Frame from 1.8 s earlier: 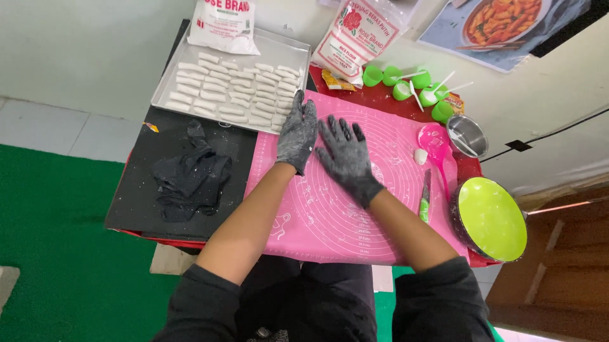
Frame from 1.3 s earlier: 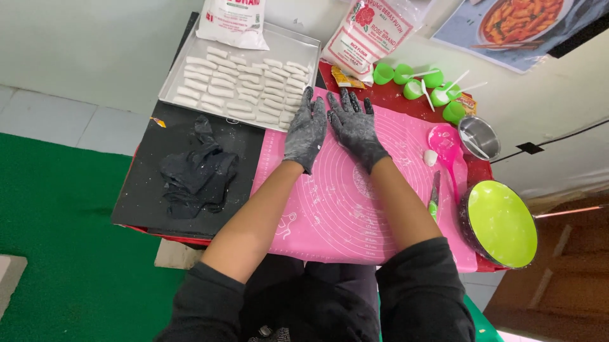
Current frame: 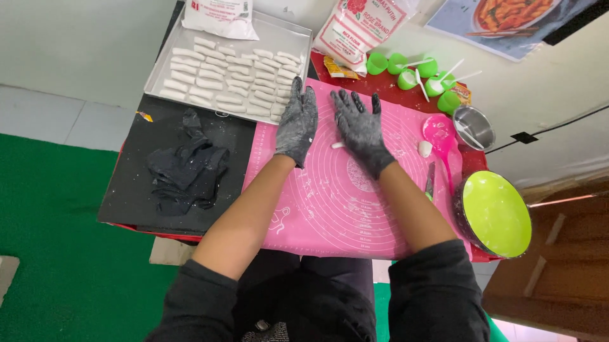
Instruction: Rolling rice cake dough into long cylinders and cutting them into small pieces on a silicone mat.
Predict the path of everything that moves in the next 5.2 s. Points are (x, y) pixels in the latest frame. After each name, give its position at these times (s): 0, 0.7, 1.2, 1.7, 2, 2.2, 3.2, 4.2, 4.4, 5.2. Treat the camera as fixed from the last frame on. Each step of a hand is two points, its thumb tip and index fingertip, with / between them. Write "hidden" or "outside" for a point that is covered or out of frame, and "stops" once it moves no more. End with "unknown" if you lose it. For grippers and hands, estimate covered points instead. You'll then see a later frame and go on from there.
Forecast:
long white dough rope: (353, 145) (355, 155) (357, 162) (354, 146) (353, 139) (356, 140) (356, 124) (359, 147) (359, 147) (354, 130)
left hand: (312, 91)/(303, 86) (309, 91)/(300, 84) (312, 91)/(304, 85) (310, 86)/(300, 79) (310, 87)/(302, 74) (311, 93)/(307, 79) (316, 95)/(307, 89) (315, 98)/(307, 87) (315, 108)/(311, 87) (313, 107)/(310, 85)
right hand: (328, 142)/(330, 101) (329, 142)/(328, 113) (409, 126)/(407, 101) (315, 128)/(317, 98) (325, 99)/(326, 79) (345, 96)/(345, 79) (346, 79)/(350, 58) (402, 130)/(395, 105) (360, 139)/(363, 105) (335, 87)/(331, 75)

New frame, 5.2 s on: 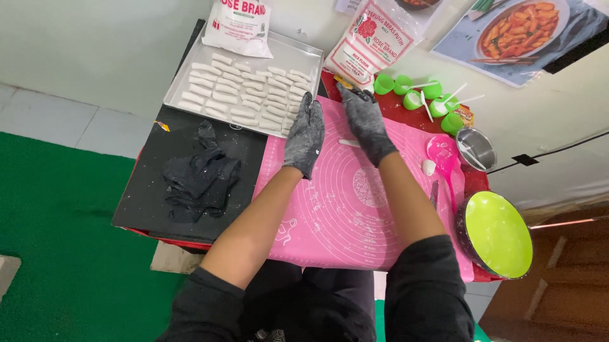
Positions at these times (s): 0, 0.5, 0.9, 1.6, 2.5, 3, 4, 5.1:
left hand: (325, 121)/(323, 100) (328, 119)/(324, 100) (326, 117)/(320, 99) (325, 110)/(318, 97) (325, 114)/(317, 103) (319, 120)/(315, 100) (299, 94)/(292, 83) (318, 95)/(308, 83)
right hand: (345, 104)/(341, 92) (347, 127)/(351, 106) (343, 153)/(344, 128) (348, 126)/(348, 100) (359, 103)/(359, 91) (322, 116)/(324, 98) (344, 109)/(344, 93) (364, 128)/(361, 110)

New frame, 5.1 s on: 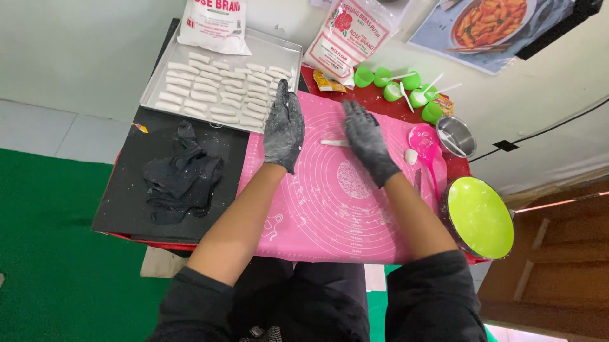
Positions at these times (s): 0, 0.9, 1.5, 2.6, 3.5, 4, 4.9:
long white dough rope: (345, 143) (346, 158) (349, 157) (351, 158) (349, 151) stops
right hand: (347, 123)/(343, 105) (338, 159)/(331, 135) (303, 135)/(303, 109) (351, 135)/(351, 109) (336, 134)/(332, 112) (346, 140)/(343, 116) (301, 137)/(299, 112)

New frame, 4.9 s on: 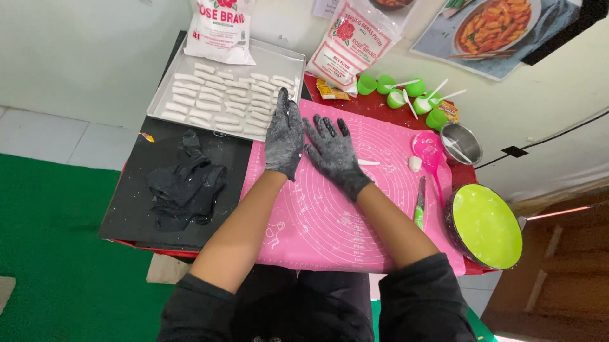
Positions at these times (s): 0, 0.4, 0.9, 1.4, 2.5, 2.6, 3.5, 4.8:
left hand: (293, 102)/(283, 87) (292, 104)/(284, 89) (295, 107)/(285, 90) (294, 107)/(284, 92) (291, 105)/(283, 89) (288, 103)/(281, 88) (285, 102)/(275, 86) (301, 113)/(297, 99)
right hand: (304, 146)/(302, 122) (345, 127)/(341, 109) (340, 141)/(338, 121) (342, 142)/(338, 122) (419, 137)/(423, 121) (425, 147)/(423, 133) (414, 166)/(417, 154) (355, 211)/(353, 201)

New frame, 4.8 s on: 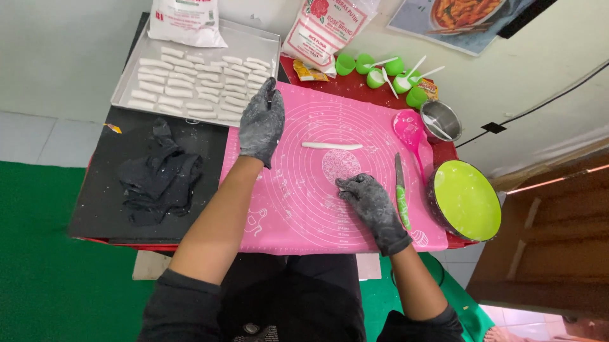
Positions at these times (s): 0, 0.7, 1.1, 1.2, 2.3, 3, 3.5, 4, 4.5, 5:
left hand: (277, 94)/(273, 80) (276, 96)/(270, 79) (277, 98)/(270, 81) (276, 97)/(270, 80) (278, 97)/(268, 80) (277, 98)/(268, 81) (276, 98)/(266, 78) (280, 99)/(266, 78) (278, 98)/(263, 77) (277, 97)/(260, 76)
right hand: (340, 193)/(337, 183) (339, 187)/(332, 174) (350, 211)/(336, 184) (351, 208)/(339, 189) (326, 218)/(323, 180) (309, 201)/(306, 158) (309, 208)/(309, 163) (312, 213)/(307, 169) (343, 174)/(345, 137) (308, 160)/(309, 122)

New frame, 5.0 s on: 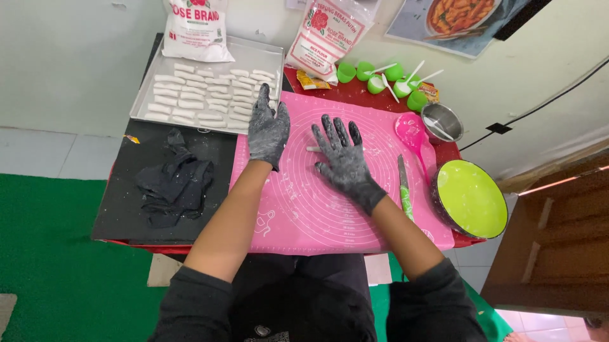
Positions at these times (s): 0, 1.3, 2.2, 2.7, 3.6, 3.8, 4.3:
right hand: (312, 164)/(312, 128) (309, 185)/(303, 149) (326, 194)/(328, 157) (318, 190)/(310, 145) (315, 206)/(317, 168) (302, 182)/(309, 140) (303, 173)/(305, 137)

